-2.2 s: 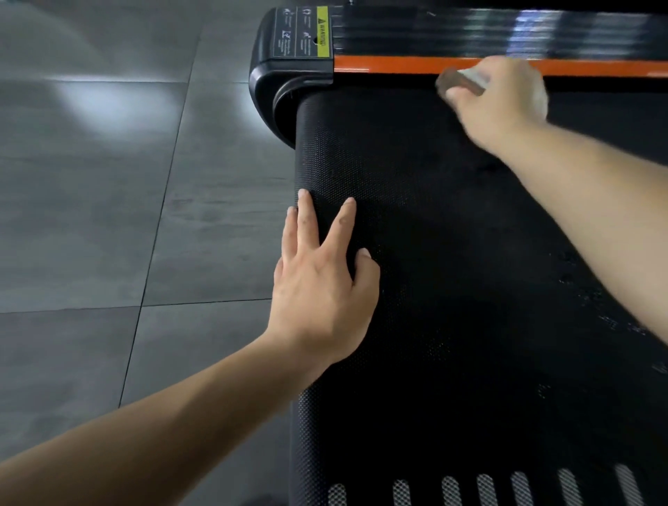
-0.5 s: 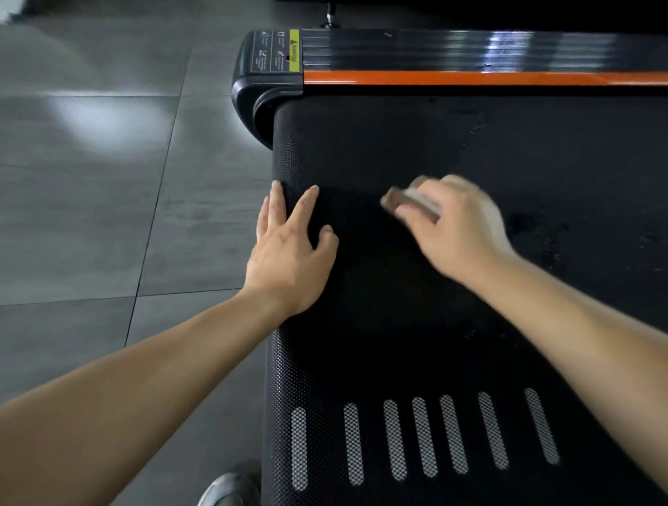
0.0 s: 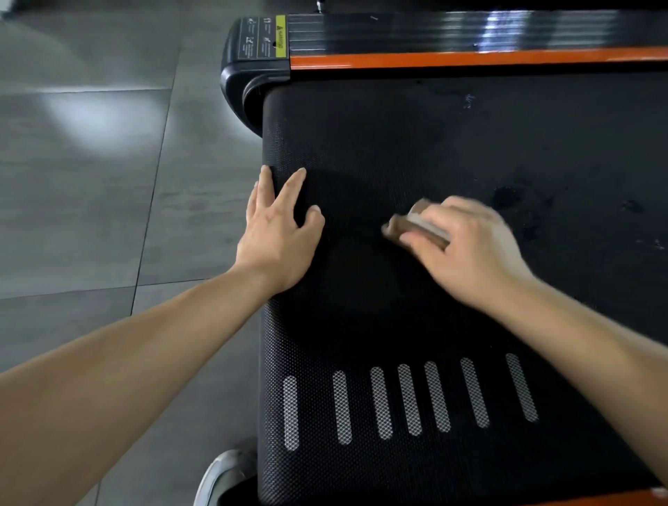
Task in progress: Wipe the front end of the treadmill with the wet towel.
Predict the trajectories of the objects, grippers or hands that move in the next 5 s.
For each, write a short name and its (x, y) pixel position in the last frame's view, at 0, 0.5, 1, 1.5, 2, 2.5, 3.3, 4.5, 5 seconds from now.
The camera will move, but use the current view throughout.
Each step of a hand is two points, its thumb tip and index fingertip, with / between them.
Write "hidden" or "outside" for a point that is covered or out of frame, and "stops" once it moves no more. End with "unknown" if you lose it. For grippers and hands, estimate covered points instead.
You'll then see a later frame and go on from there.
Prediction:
folded brown and gray towel: (412, 227) (440, 259) (441, 393) (489, 404) (538, 346) (472, 283) (463, 172) (422, 98) (471, 71)
left hand: (314, 205)/(302, 164) (331, 228)/(322, 195) (352, 259)/(330, 209) (352, 258)/(330, 213) (405, 274)/(387, 223) (406, 277)/(389, 224) (417, 265)/(393, 213) (409, 223)/(389, 174) (410, 224)/(389, 175)
right hand: (406, 229)/(415, 223) (432, 263)/(448, 270) (435, 409)/(447, 407) (485, 422)/(475, 417) (523, 352)/(521, 352) (456, 292)/(472, 297) (454, 172)/(462, 171) (418, 98)/(422, 93) (466, 71)/(473, 77)

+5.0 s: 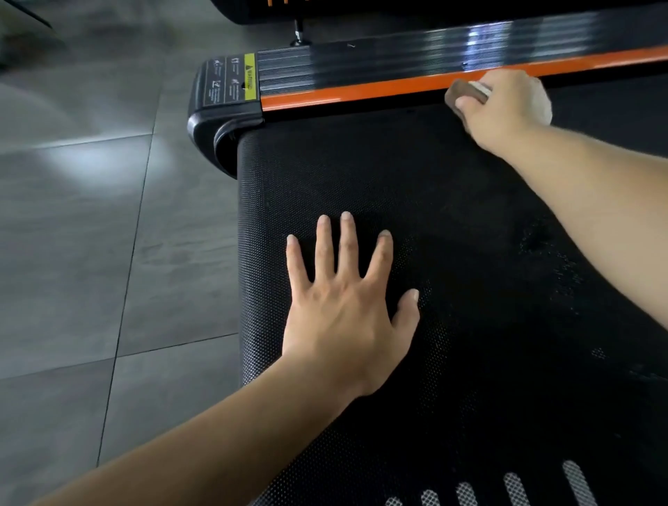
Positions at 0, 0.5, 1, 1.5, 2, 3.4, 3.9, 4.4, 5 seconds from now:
folded brown and gray towel: (466, 93) (451, 145) (521, 172) (528, 285) (614, 304) outside outside (625, 275) (581, 199)
left hand: (414, 288)/(383, 226) (424, 301)/(399, 242) (458, 339)/(418, 265) (479, 357)/(447, 284) (521, 416)/(468, 329) (564, 369)/(517, 299) (558, 347)/(523, 283) (588, 352)/(526, 285) (595, 352)/(524, 284)
right hand: (460, 94)/(469, 98) (445, 152)/(447, 151) (513, 174)/(517, 173) (518, 294)/(521, 286) (605, 314)/(606, 304) outside outside (629, 279)/(626, 268) (588, 201)/(581, 194)

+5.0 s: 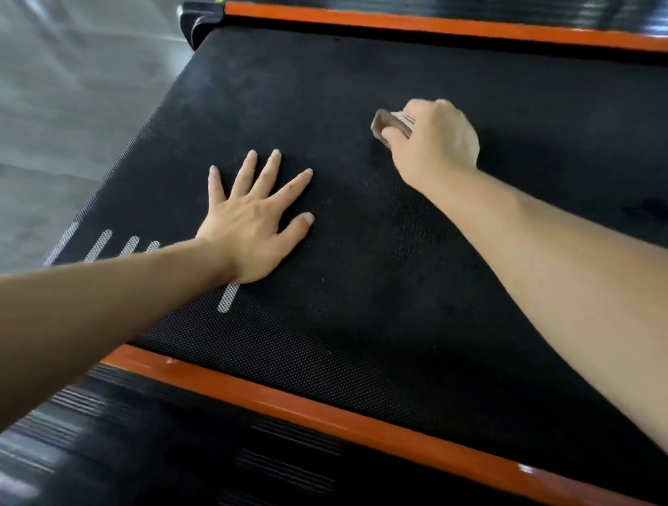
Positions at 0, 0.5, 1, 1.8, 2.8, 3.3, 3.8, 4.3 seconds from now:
folded brown and gray towel: (391, 123) (357, 138) (422, 68) (382, 46) (412, 87) (463, 91) (402, 162) (425, 193)
left hand: (309, 212)/(306, 166) (326, 176)/(319, 141) (345, 168)/(330, 126) (345, 168)/(330, 124) (345, 166)/(330, 126) (345, 169)/(330, 130) (345, 171)/(329, 129) (342, 171)/(326, 135)
right hand: (388, 122)/(401, 123) (348, 139)/(362, 141) (415, 67)/(425, 72) (378, 47)/(391, 49) (402, 90)/(413, 96) (453, 88)/(463, 97) (393, 168)/(406, 164) (420, 192)/(433, 189)

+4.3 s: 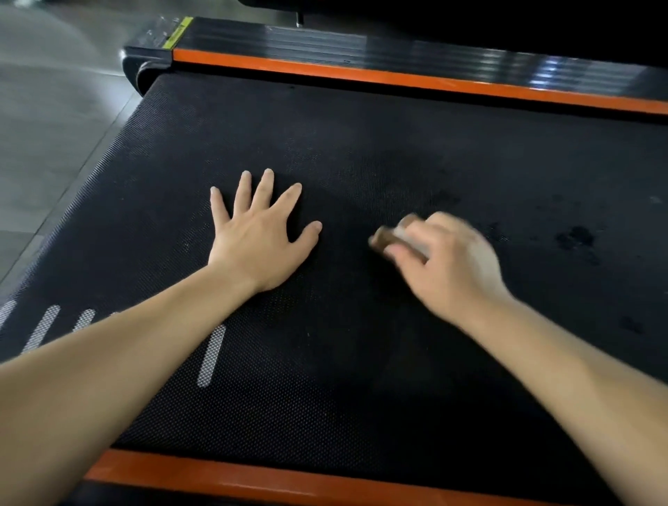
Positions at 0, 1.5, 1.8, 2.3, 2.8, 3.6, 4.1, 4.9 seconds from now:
folded brown and gray towel: (397, 238) (447, 384) (441, 363) (461, 227) (420, 216) (411, 152) (419, 105) (434, 120)
left hand: (315, 220)/(295, 182) (352, 266)/(330, 228) (366, 260)/(345, 217) (371, 258)/(358, 213) (380, 247)/(357, 201) stops
right hand: (393, 239)/(403, 233) (448, 401)/(446, 389) (436, 383)/(447, 380) (455, 227)/(460, 227) (414, 219)/(424, 218) (408, 154)/(415, 157) (419, 106)/(426, 112) (430, 123)/(434, 125)

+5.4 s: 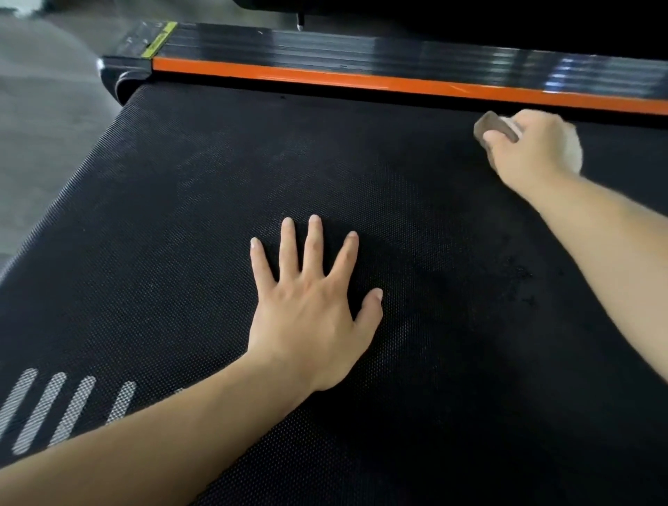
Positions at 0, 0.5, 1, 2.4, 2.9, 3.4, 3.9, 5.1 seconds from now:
folded brown and gray towel: (496, 126) (450, 186) (504, 203) (525, 453) outside outside (584, 437) (530, 198)
left hand: (379, 289)/(352, 228) (379, 287)/(351, 228) (378, 288)/(351, 230) (373, 287)/(346, 230) (373, 288)/(347, 232) (392, 293)/(376, 245) (437, 315)/(402, 258) (463, 288)/(429, 234)
right hand: (487, 130)/(494, 139) (443, 189)/(449, 189) (494, 206)/(504, 209) (521, 480)/(543, 480) outside outside (574, 457)/(595, 470) (520, 198)/(527, 199)

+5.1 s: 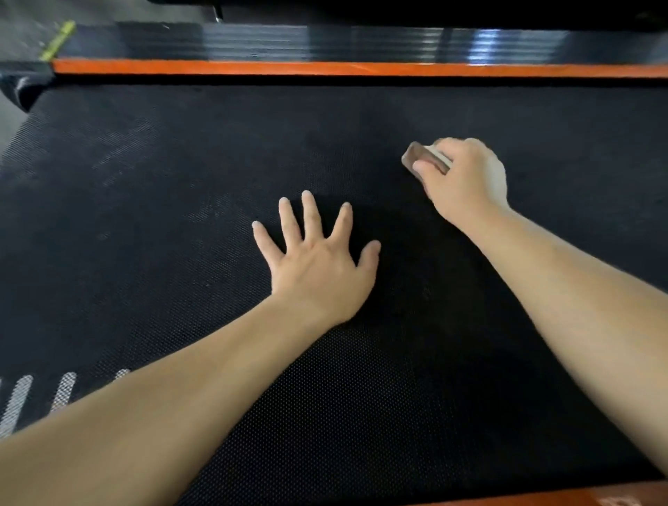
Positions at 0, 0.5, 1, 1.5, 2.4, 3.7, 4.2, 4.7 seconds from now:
folded brown and gray towel: (426, 158) (390, 147) (384, 101) (425, 85) (441, 126) (447, 211) (468, 254) (509, 269)
left hand: (375, 241)/(345, 200) (384, 237)/(347, 191) (384, 236)/(348, 188) (385, 238)/(348, 191) (385, 237)/(347, 191) (385, 238)/(348, 193) (385, 237)/(347, 193) (385, 242)/(360, 202)
right hand: (417, 158)/(426, 158) (382, 151)/(391, 150) (380, 102)/(389, 103) (425, 85)/(432, 96) (435, 131)/(443, 131) (439, 215)/(450, 209) (459, 261)/(468, 261) (498, 272)/(510, 277)

